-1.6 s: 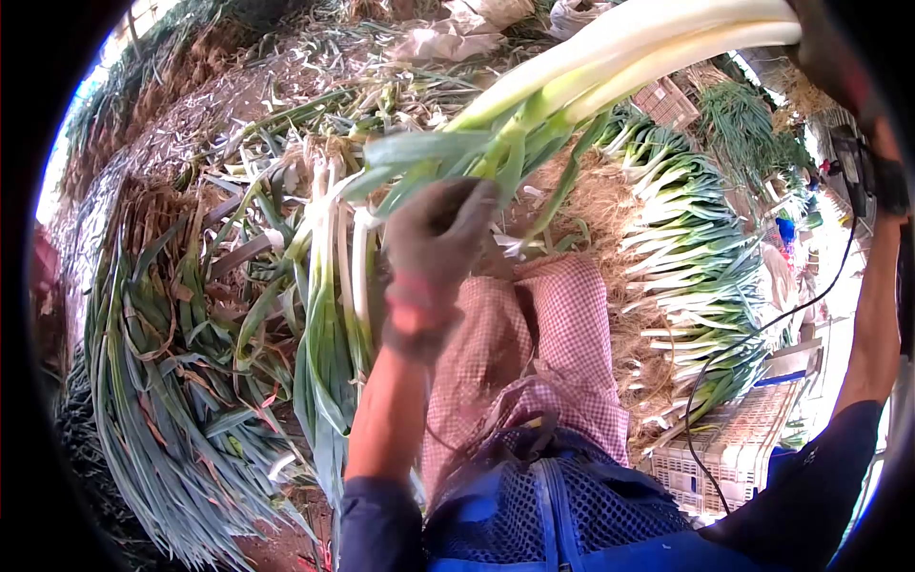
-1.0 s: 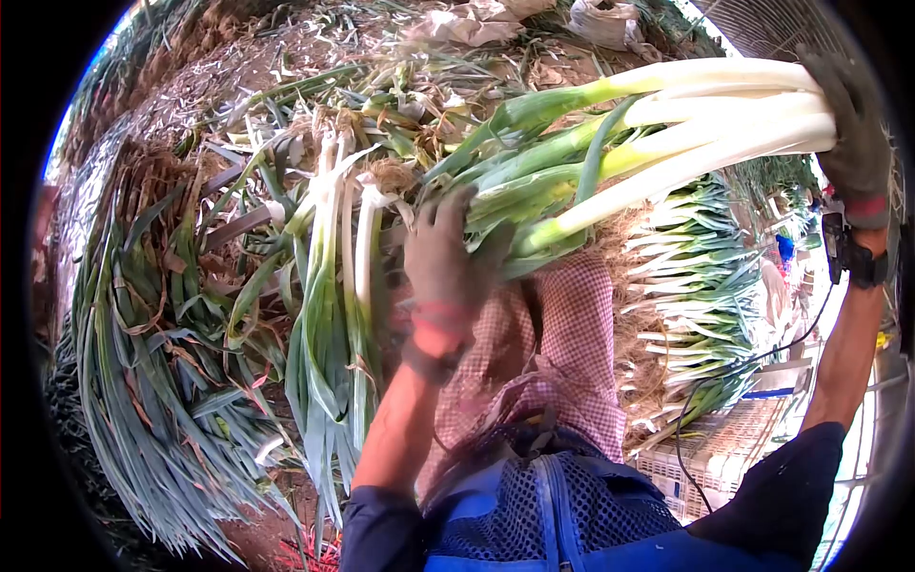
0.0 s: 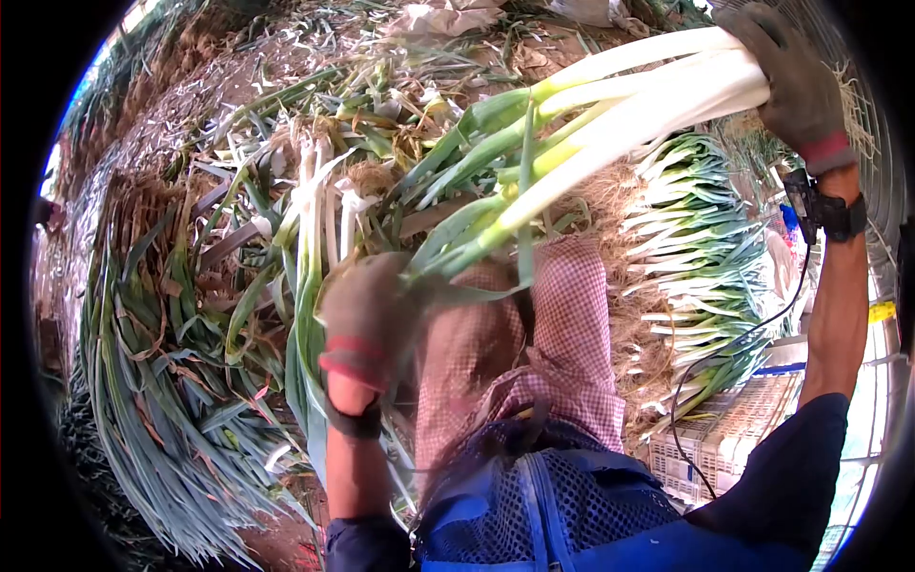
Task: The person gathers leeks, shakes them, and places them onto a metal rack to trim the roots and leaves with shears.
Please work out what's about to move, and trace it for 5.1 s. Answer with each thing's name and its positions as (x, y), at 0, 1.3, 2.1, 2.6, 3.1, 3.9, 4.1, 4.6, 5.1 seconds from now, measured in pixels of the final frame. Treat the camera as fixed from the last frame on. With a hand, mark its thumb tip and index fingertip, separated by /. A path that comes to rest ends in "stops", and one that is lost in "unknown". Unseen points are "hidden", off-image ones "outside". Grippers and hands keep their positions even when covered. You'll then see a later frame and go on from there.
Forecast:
bunch of peeled leeks: (579, 136) (624, 123) (766, 292) (777, 313) (739, 350) hidden hidden hidden hidden
bunch of leeks with hairy roots: (317, 257) (317, 257) hidden hidden hidden (339, 258) (330, 258) (360, 265) (398, 282)
left hand: (440, 267)/(411, 274) (585, 151)/(579, 164) unknown
right hand: (743, 64)/(729, 23) (770, 83)/(754, 58) unknown

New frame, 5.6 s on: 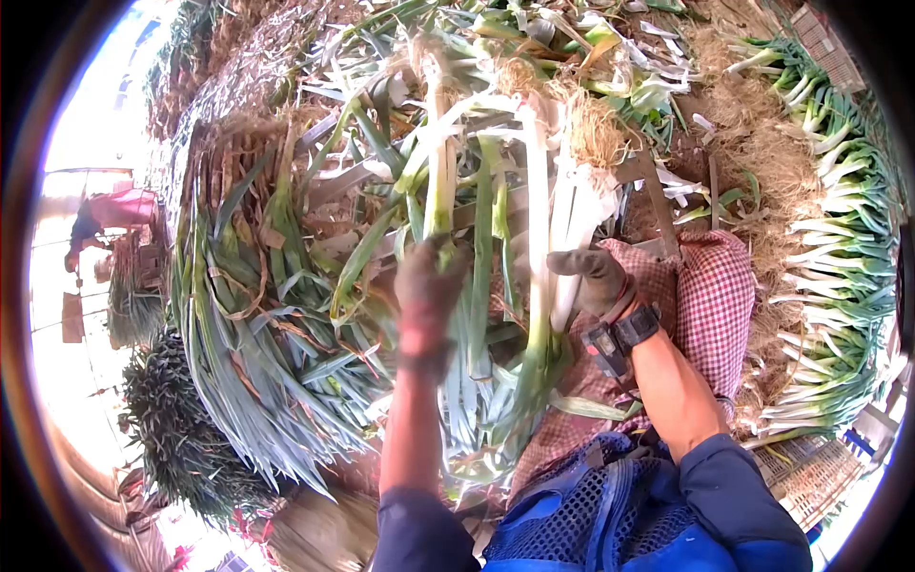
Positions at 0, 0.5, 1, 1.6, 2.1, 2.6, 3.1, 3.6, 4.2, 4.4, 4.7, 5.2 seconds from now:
bunch of leeks with hairy roots: (550, 293) (535, 283) (545, 276) (533, 302) (586, 301) (606, 281) (601, 272) (519, 298) (422, 387) (437, 400) (416, 434) (448, 433)
left hand: (471, 254)/(453, 235) (509, 317)/(489, 283) (456, 261)/(435, 242) (529, 352)/(508, 309) (612, 336)/(561, 281) (626, 308)/(579, 265) (607, 311)/(569, 274) (542, 339)/(493, 306) (468, 416)/(430, 358) (482, 450)/(445, 392) (458, 479)/(437, 430) (479, 511)/(462, 465)
right hand: (564, 255)/(533, 249) (564, 237)/(535, 229) (557, 242)/(533, 231) (545, 286)/(522, 293) (606, 266)/(585, 240) (620, 244)/(599, 239) (646, 277)/(670, 250) (695, 188)/(700, 195) (458, 275)/(461, 209) (562, 118)/(556, 116) (588, 139)/(574, 101) (504, 125)/(502, 118)

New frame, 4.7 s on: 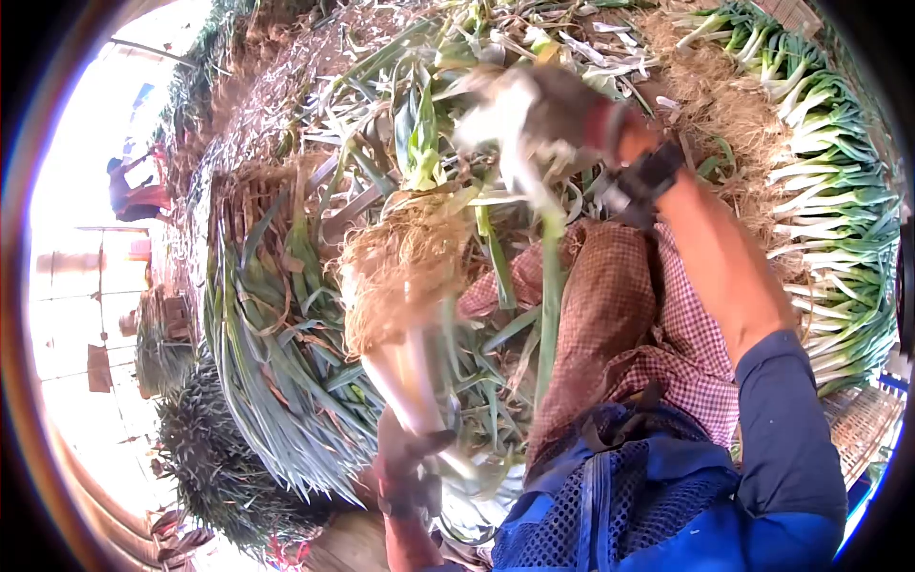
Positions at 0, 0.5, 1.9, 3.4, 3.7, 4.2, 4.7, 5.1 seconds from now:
bunch of leeks with hairy roots: (415, 393) (443, 392) (422, 411) (729, 220) (889, 181) (856, 372) hidden hidden
left hand: (453, 432)/(435, 392) (476, 465)/(460, 424) (451, 446)/(439, 417) (579, 336)/(537, 275) (551, 308)/(538, 270) (539, 303)/(539, 283) (517, 243)/(514, 231) (495, 90)/(487, 80)
right hand: (505, 125)/(492, 101) (453, 133)/(454, 129) (494, 100)/(496, 104) (854, 139)/(855, 108) unknown

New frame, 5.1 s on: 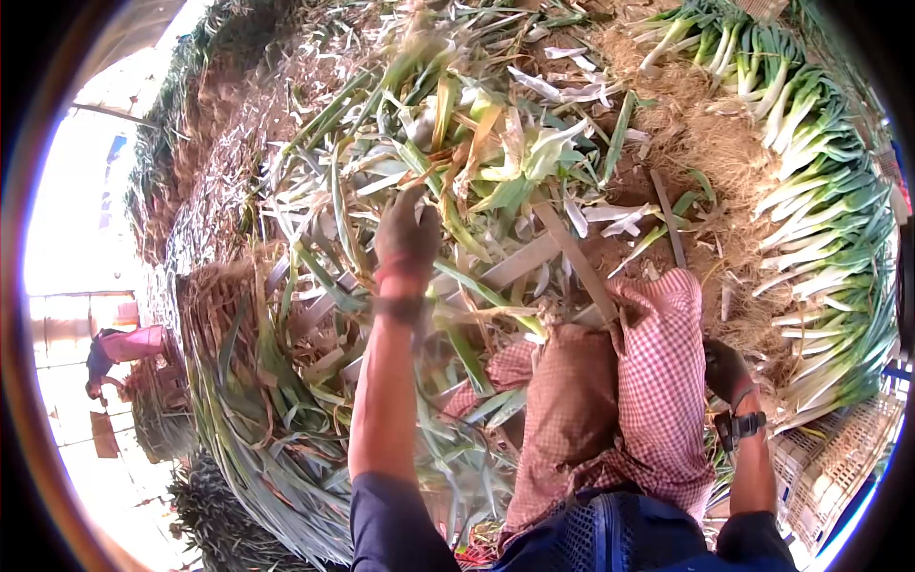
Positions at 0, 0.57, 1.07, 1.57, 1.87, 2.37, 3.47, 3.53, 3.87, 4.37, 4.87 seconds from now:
single thin leek: hidden hidden (234, 307) (338, 373) (354, 366) (357, 368) (737, 117) (781, 115) (805, 162) stops
handful of leek peelings: hidden hidden hidden hidden hidden hidden hidden (397, 405) (381, 414) (391, 375) (293, 383)
left hand: (426, 200)/(417, 184) (392, 194)/(391, 184) (224, 346)/(222, 348) (359, 406)/(364, 393) (354, 401)/(359, 400) (331, 396)/(336, 396) (486, 410)/(460, 373) (439, 397)/(408, 375) (381, 412)/(351, 419) (434, 397)/(429, 385) (232, 342)/(245, 330)
right hand: (701, 355)/(697, 344) (696, 354)/(698, 342) (699, 307)/(703, 284) (435, 480)/(432, 435) (442, 496)/(466, 480) (443, 473)/(410, 452) (800, 356)/(804, 324) (812, 336)/(821, 311) (709, 318)/(722, 282) (426, 397)/(454, 371) (471, 367)/(470, 349)

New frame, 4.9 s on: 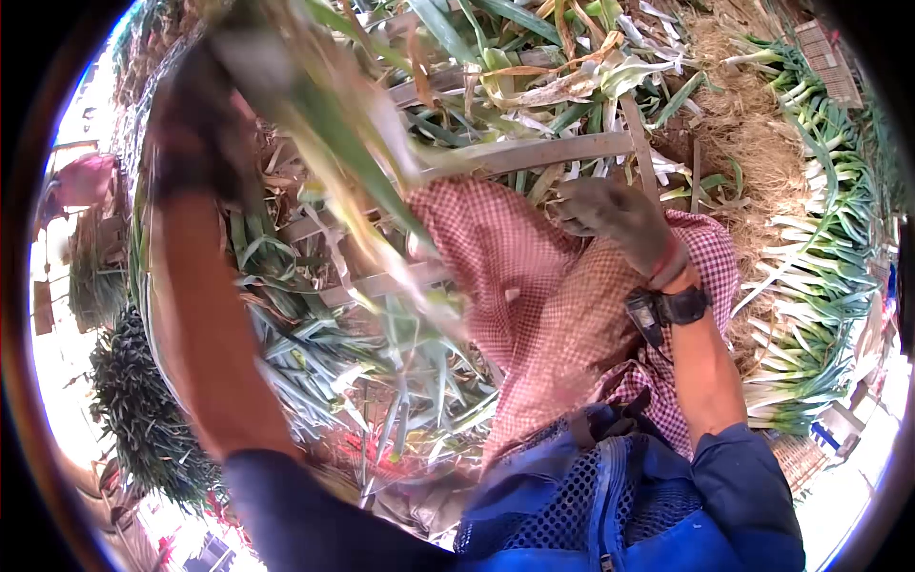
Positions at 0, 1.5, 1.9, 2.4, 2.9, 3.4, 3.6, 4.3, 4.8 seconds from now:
clump of green leek leaves: hidden (543, 29) (568, 11) hidden hidden hidden hidden hidden hidden
tangle of leek leaf scraps: hidden hidden hidden outside (434, 8) (347, 40) (319, 52) (310, 56) outside
left hand: (264, 58)/(285, 58) (614, 68)/(611, 78) outside (375, 152)/(379, 150) (398, 164)/(390, 186) (394, 162)/(389, 181) stops
right hand: (581, 205)/(559, 195) (626, 64)/(616, 42) (660, 99)/(659, 95) (623, 55)/(634, 55) outside (342, 31)/outside (302, 51)/(351, 10) (323, 31)/(326, 16) outside

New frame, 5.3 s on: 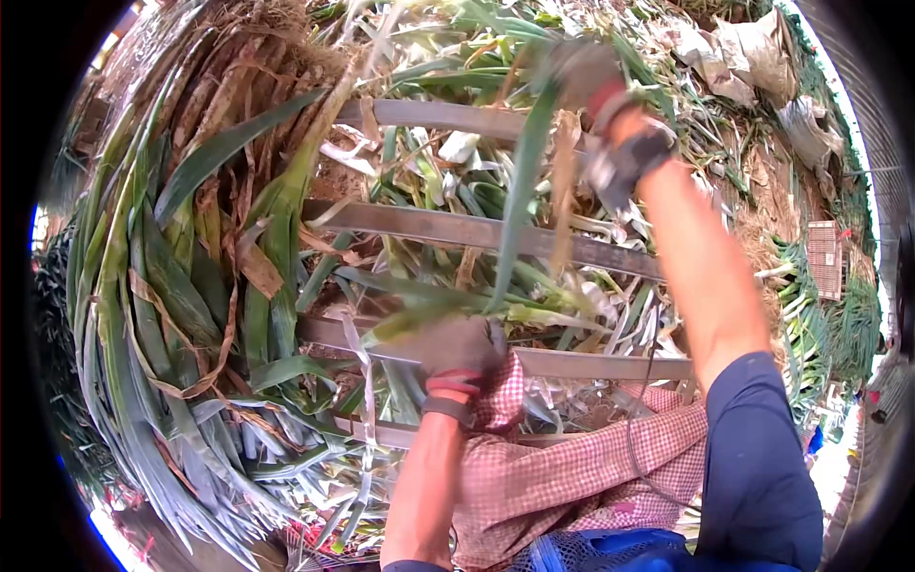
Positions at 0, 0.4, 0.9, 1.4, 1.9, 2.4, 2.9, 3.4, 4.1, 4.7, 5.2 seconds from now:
bunch of unpeeled leeks: hidden hidden (122, 248) (122, 248) (122, 248) (122, 248) (117, 295) (120, 317) (174, 335) (375, 352) (428, 353)
left hand: (499, 321)/(483, 334) (496, 321)/(481, 332) (499, 320)/(480, 330) (495, 322)/(474, 331) (496, 317)/(477, 325) (465, 351)/(452, 330) (118, 366)/(93, 362) (140, 388)/(120, 386) (219, 405)/(207, 402) (483, 539)/(451, 518) (315, 293)/(274, 284)
right hand: (543, 76)/(546, 76) (556, 126)/(565, 116) (563, 221)/(534, 189) (560, 286)/(559, 277) (822, 122)/(808, 88) (594, 381)/(615, 337) stops

